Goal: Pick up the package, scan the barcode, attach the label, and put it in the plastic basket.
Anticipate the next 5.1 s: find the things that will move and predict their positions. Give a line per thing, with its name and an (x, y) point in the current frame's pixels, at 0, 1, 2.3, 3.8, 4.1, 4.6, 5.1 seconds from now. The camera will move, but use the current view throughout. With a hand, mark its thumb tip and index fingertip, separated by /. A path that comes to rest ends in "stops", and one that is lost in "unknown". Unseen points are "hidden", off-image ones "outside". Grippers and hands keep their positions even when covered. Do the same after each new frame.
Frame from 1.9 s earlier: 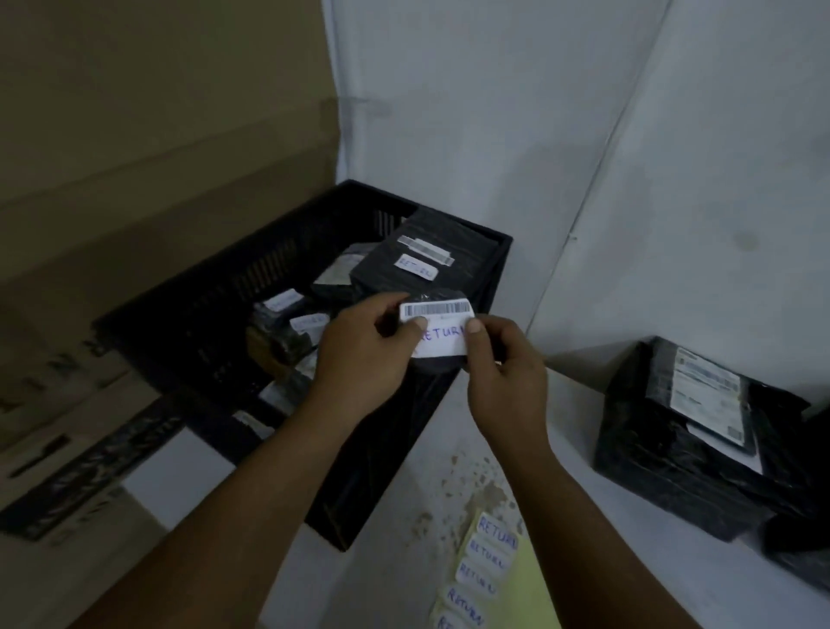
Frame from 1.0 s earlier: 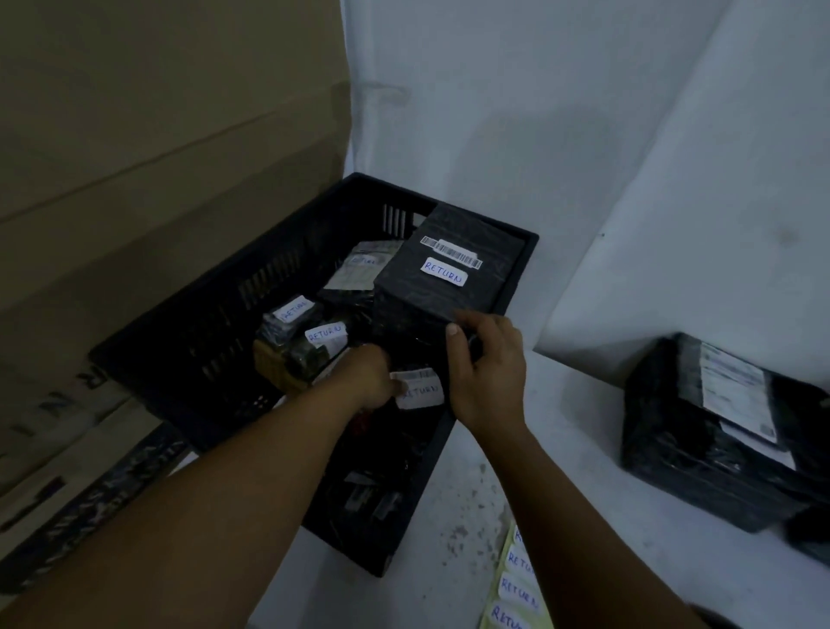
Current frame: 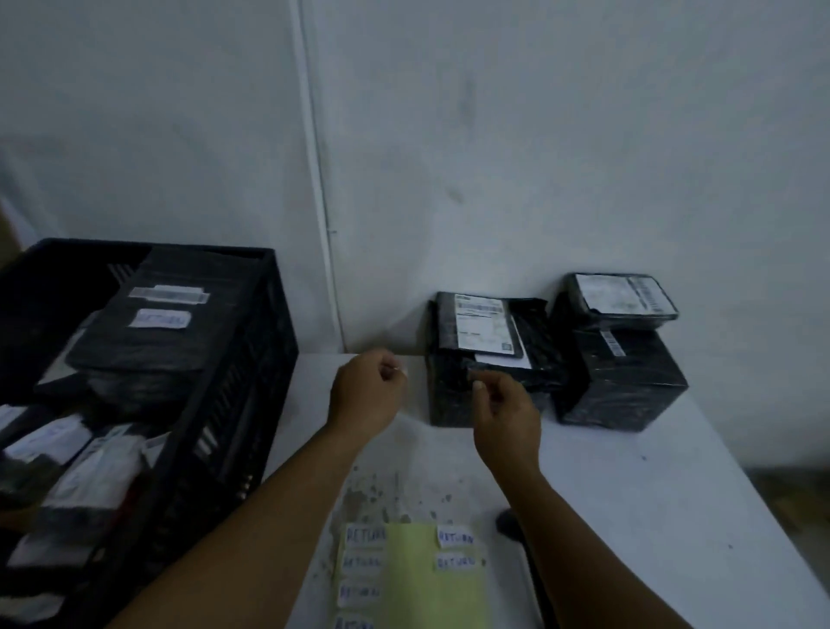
flat black package with shipping label: (477, 324) (476, 322) (454, 467) (405, 473) (404, 469) stops
black handheld barcode scanner: (514, 532) (514, 532) hidden (480, 502) (485, 502) (537, 517) (546, 526)
left hand: (395, 369)/(401, 370) (445, 375)/(443, 372) (415, 451)/(423, 450) (374, 458)/(374, 453) (373, 458)/(374, 452) (372, 451)/(371, 447) (369, 458)/(360, 455)
right hand: (480, 383)/(480, 375) (497, 331)/(521, 343) (493, 479)/(493, 460) (466, 547)/(480, 565) (472, 549)/(488, 568) (530, 542)/(546, 539) (547, 547)/(558, 546)

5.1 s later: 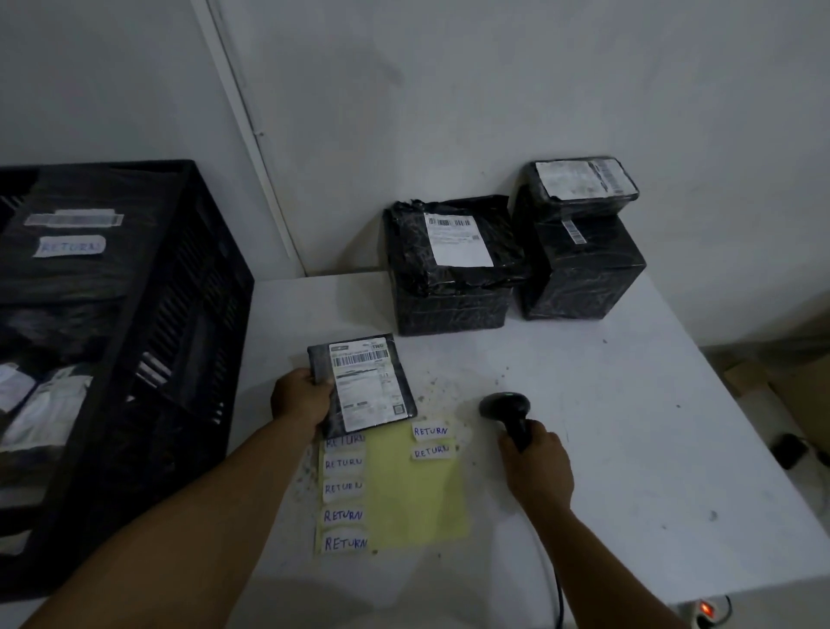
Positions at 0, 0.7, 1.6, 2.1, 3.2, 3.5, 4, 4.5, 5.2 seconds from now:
flat black package with shipping label: (363, 384) (361, 386) (361, 386) (361, 386) (363, 399) (365, 403) (365, 405) (370, 411) (363, 384)
white RETURN sticker: (432, 453) (423, 455) (446, 413) (377, 414) (352, 363) (353, 364) (350, 366) (356, 371) (345, 343)
left hand: (332, 379)/(323, 377) (386, 471)/(385, 444) (379, 472)/(381, 456) (364, 407)/(371, 406) (346, 360)/(306, 356) (339, 359)/(312, 359) (341, 378)/(298, 357) (344, 380)/(318, 367) (312, 333)/(288, 320)
right hand: (508, 431)/(519, 429) (426, 463)/(426, 452) (456, 416)/(453, 421) (373, 429)/(380, 411) (360, 356)/(392, 341) (371, 349)/(390, 343) (367, 358)/(392, 343) (377, 353)/(392, 351) (394, 321)/(389, 327)

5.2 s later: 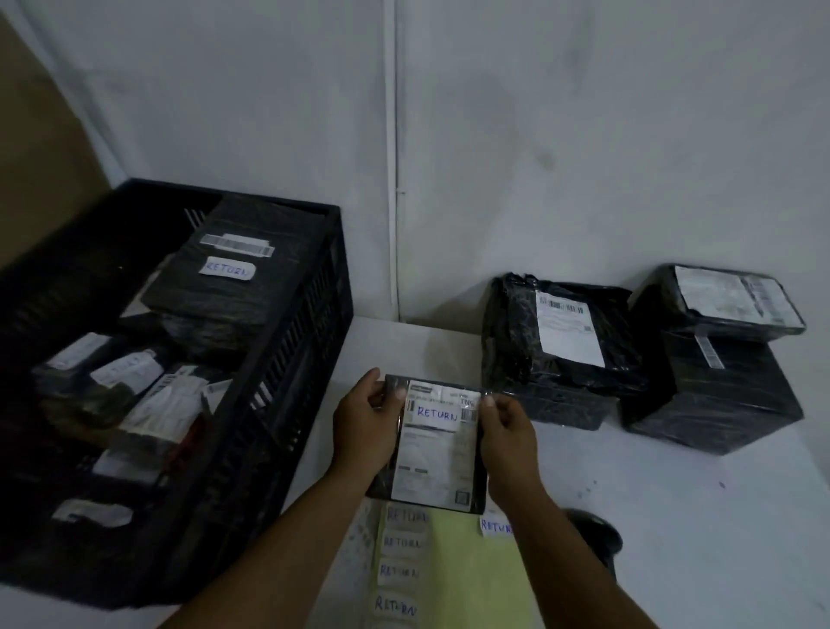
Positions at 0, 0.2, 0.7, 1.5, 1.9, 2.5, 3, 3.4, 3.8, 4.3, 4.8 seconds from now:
flat black package with shipping label: (431, 444) (427, 415) (235, 353) (124, 434) (111, 473) (82, 472) stops
black plastic mailer bag with white label: (568, 332) (568, 332) (568, 332) (568, 332) (568, 332) (568, 332) (568, 332) (549, 325) (544, 327) (526, 337) (461, 420)
white RETURN sticker: (436, 414) (432, 384) (196, 315) (51, 441) (35, 479) (20, 474) stops
left hand: (401, 388)/(379, 366) (384, 353)/(376, 333) (98, 292)/(107, 288) outside outside (130, 348)/(124, 330) (443, 369)/(443, 363) (505, 383)/(498, 351) (493, 376)/(493, 347) (472, 359)/(464, 384) (415, 407)/(411, 399)
right hand: (486, 397)/(479, 401) (493, 364)/(476, 372) (272, 289)/(272, 287) (79, 398)/(90, 373) (80, 411)/(83, 416) (233, 315)/(229, 322) (577, 368)/(576, 369) (605, 357)/(646, 364) (606, 356)/(634, 362) (594, 368)/(599, 366) (546, 462)/(563, 475)

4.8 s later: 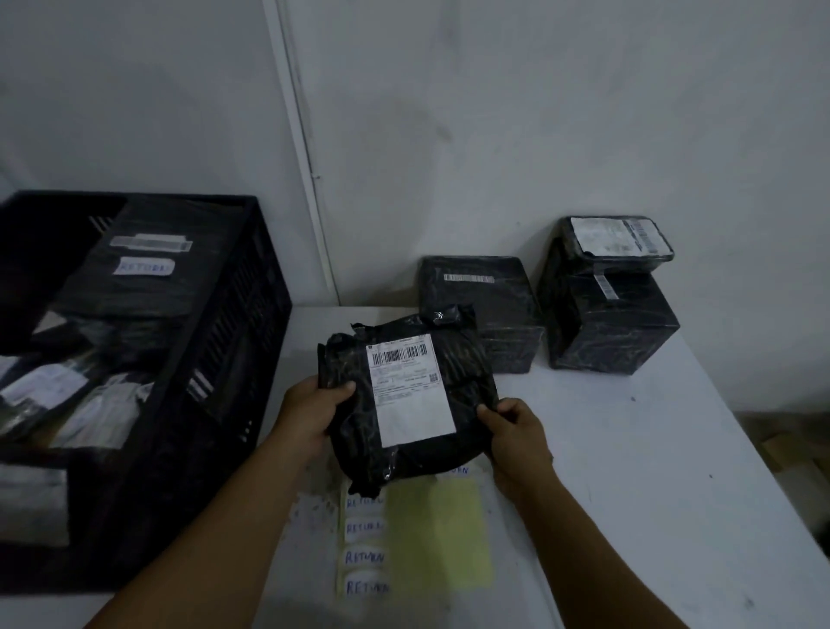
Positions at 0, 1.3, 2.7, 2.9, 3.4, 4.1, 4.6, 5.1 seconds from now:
black plastic mailer bag with white label: (409, 394) (387, 424) (381, 425) (379, 428) stops
black handheld barcode scanner: hidden (456, 450) (521, 460) (521, 464) (522, 471) stops
white RETURN sticker: (458, 471) (458, 471) (458, 471) (458, 471) (458, 471) (458, 471) (427, 507) (482, 470)
left hand: (357, 383)/(353, 378) (338, 416)/(335, 403) (328, 414)/(316, 394) (331, 420)/(314, 400) (340, 523)/(329, 495) (369, 535)/(365, 511) (384, 555)/(380, 522) (379, 552)/(377, 522)
right hand: (479, 410)/(492, 417) (431, 475)/(440, 490) (514, 475)/(531, 476) (508, 475)/(538, 475) (441, 519)/(442, 509) (425, 550)/(434, 529) (427, 519)/(430, 533) (476, 479)/(474, 489)

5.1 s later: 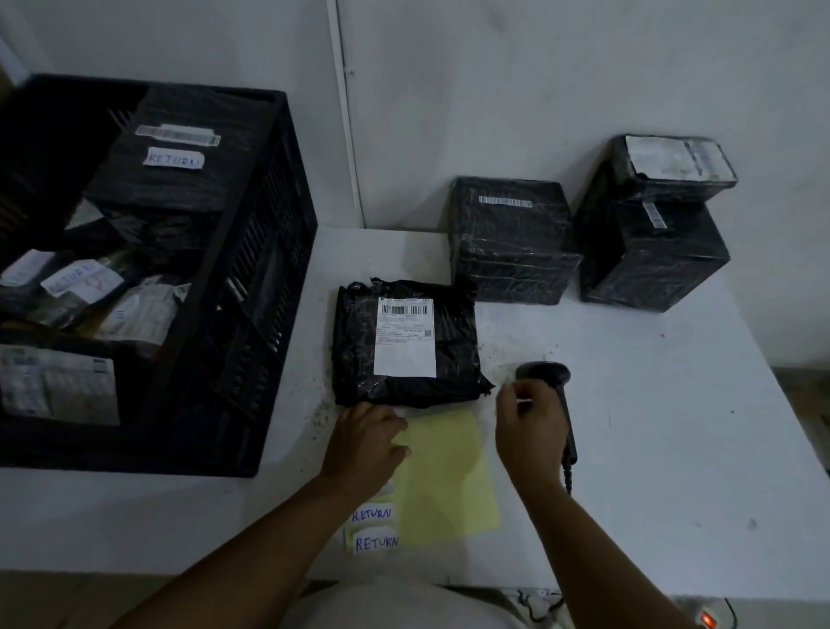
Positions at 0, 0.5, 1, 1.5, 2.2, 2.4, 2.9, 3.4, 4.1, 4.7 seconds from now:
black plastic mailer bag with white label: (407, 342) (407, 342) (407, 342) (409, 341) (411, 345) (410, 343) (412, 346) (423, 254) (32, 247) (79, 348)
white RETURN sticker: (507, 386) (422, 367) (406, 346) (403, 341) (402, 346) (401, 345) (400, 344) (400, 251) (20, 269) (80, 379)
left hand: (410, 446)/(408, 421) (419, 349)/(427, 352) (397, 344)/(392, 329) (392, 338)/(385, 321) (388, 344)/(361, 320) (379, 342)/(355, 318) (351, 328)/(356, 342) (323, 239)/(307, 225) outside outside
right hand: (509, 386)/(506, 395) (419, 378)/(420, 363) (419, 346)/(422, 325) (410, 333)/(434, 318) (417, 328)/(458, 314) (428, 332)/(470, 315) (469, 318)/(474, 321) (495, 228)/(496, 220) (88, 144)/(98, 134) (57, 286)/(75, 264)

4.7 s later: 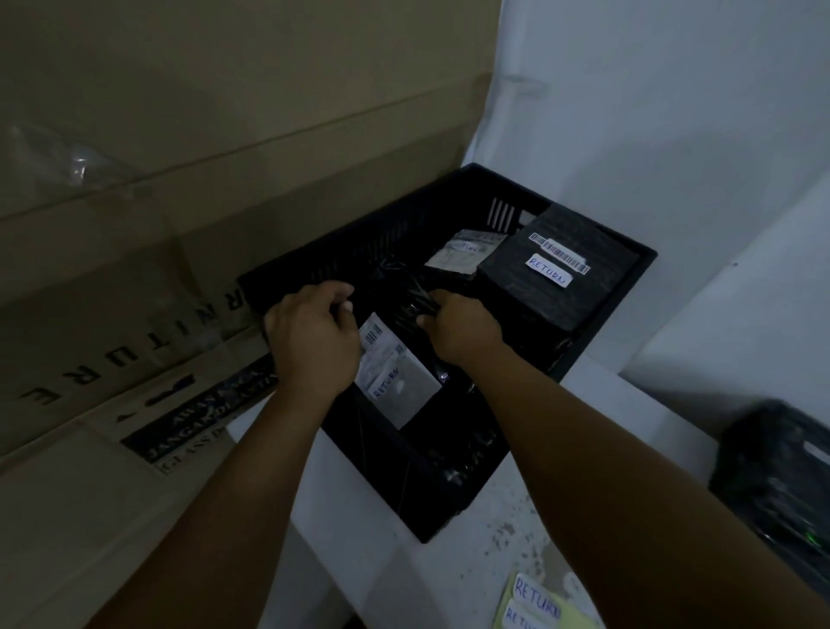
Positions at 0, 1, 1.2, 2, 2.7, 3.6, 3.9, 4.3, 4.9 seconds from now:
black plastic mailer bag with white label: (399, 363) (490, 415) stops
small rounded black box with shipping label: outside outside outside outside (769, 580) (644, 526) (645, 527) (642, 517) (628, 509)
white RETURN sticker: (385, 384) (440, 409) stops
left hand: (341, 306)/(348, 292) (721, 478)/(718, 459) (787, 527)/(784, 504) outside (738, 565)/(735, 547) (632, 537)/(621, 521) (620, 539)/(619, 521) (619, 538)/(608, 505) (609, 530)/(588, 486)
right hand: (418, 315)/(430, 302) outside outside outside outside outside outside outside outside

